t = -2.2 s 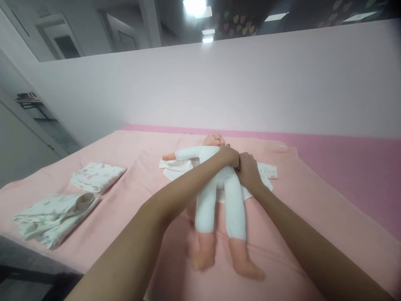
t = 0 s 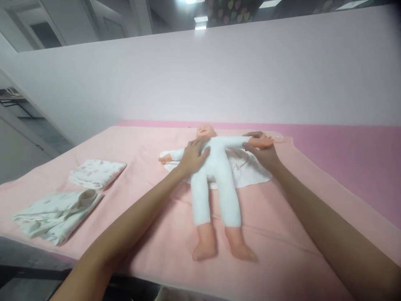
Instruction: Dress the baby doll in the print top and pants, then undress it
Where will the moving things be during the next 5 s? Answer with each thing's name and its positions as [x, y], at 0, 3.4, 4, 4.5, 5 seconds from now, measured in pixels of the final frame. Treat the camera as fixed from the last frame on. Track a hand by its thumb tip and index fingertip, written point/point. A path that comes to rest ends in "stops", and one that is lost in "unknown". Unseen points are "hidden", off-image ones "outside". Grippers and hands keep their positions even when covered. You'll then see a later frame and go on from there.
baby doll with white body: [213, 165] outside stops
white floral print baby top: [238, 171] [238, 171] [213, 172] [224, 256] [221, 289]
left hand: [208, 148]/[210, 141] [215, 201]/[219, 190] [176, 177]/[179, 179] [153, 244]/[159, 251] [138, 250]/[143, 238]

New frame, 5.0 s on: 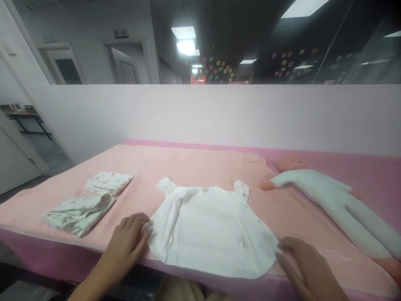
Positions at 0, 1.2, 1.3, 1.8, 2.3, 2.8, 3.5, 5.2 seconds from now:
white floral print baby top: [206, 228] [206, 226] [207, 226] [207, 219] stops
left hand: [151, 233]/[153, 227] [188, 188]/[185, 189] [187, 188]/[183, 189] [177, 178]/[173, 181] [167, 178]/[164, 181] [160, 182]/[155, 186] [159, 179]/[154, 181] [156, 183]/[157, 181]
right hand: [280, 260]/[277, 248] [229, 192]/[234, 194] [230, 193]/[235, 196] [241, 183]/[241, 186] [243, 185]/[244, 178] [268, 193]/[271, 187] [271, 203]/[275, 197] unknown

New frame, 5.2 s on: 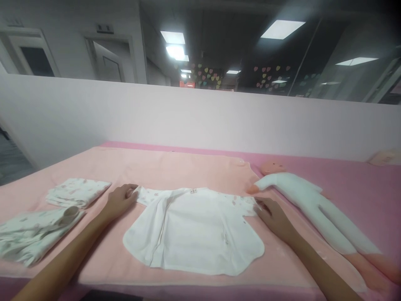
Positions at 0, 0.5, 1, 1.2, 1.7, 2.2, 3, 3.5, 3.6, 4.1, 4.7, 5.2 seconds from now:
white floral print baby top: [193, 227] [192, 227] [192, 226] [193, 227] [194, 227] [199, 232] [192, 229] [192, 227] [192, 227] [187, 235] [192, 233] [199, 226]
left hand: [138, 192]/[139, 189] [138, 193]/[138, 188] [139, 192]/[139, 188] [140, 191]/[139, 186] [159, 186]/[159, 182] [218, 202]/[221, 195] [199, 194]/[203, 194] [190, 196]/[192, 190] [179, 193]/[179, 190] [169, 201]/[166, 199] [171, 195]/[164, 198] [193, 190]/[191, 196]

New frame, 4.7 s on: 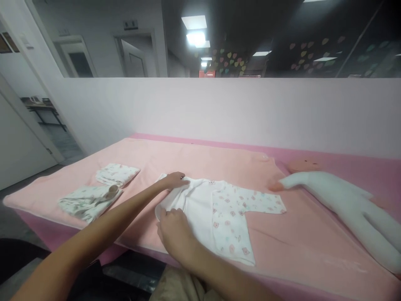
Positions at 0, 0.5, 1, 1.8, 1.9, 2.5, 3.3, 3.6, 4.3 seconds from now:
white floral print baby top: [209, 217] [217, 213] [216, 212] [212, 215] stops
left hand: [190, 183]/[183, 184] [211, 180]/[209, 185] [185, 180]/[184, 179] [169, 175]/[166, 177] [168, 175]/[166, 177] [163, 172]/[161, 173] [209, 196]/[211, 183] stops
right hand: [160, 225]/[162, 218] [219, 237]/[222, 246] [205, 236]/[205, 234] [181, 243]/[177, 244] [183, 245]/[177, 241] [182, 275]/[177, 237] [209, 268]/[202, 250] [217, 249]/[212, 234] [209, 239]/[208, 236]

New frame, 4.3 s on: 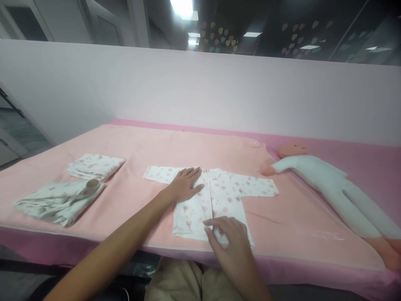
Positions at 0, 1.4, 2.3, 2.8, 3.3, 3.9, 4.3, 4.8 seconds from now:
left hand: [204, 185]/[204, 170] [189, 212]/[200, 185] [158, 164]/[154, 164] [157, 163]/[149, 171] [211, 153]/[213, 163] [194, 177]/[197, 169] [202, 187]/[205, 176] [208, 187]/[207, 183]
right hand: [208, 229]/[206, 226] [273, 190]/[277, 185] [244, 167]/[249, 176] [198, 183]/[195, 184] [210, 172]/[213, 172] [226, 176]/[228, 174] [226, 181]/[233, 184] [222, 178]/[233, 185]

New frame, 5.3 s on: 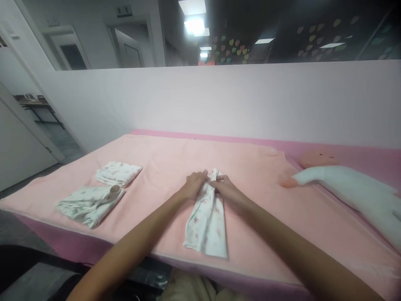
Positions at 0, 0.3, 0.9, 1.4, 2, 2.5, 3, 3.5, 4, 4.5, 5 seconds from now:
white floral print baby top: [209, 214] [207, 214] [207, 214] [207, 208] [208, 210] [207, 215] [206, 215] [218, 199] [222, 189] [216, 185] [213, 187]
right hand: [207, 183]/[211, 184] [205, 184]/[212, 179] [207, 206]/[203, 199] [200, 274]/[187, 235] [207, 277]/[190, 242] [241, 249]/[212, 232] [219, 215]/[204, 209] [224, 202]/[222, 205] [223, 199]/[220, 190] [223, 188]/[220, 185] [223, 182]/[223, 188]

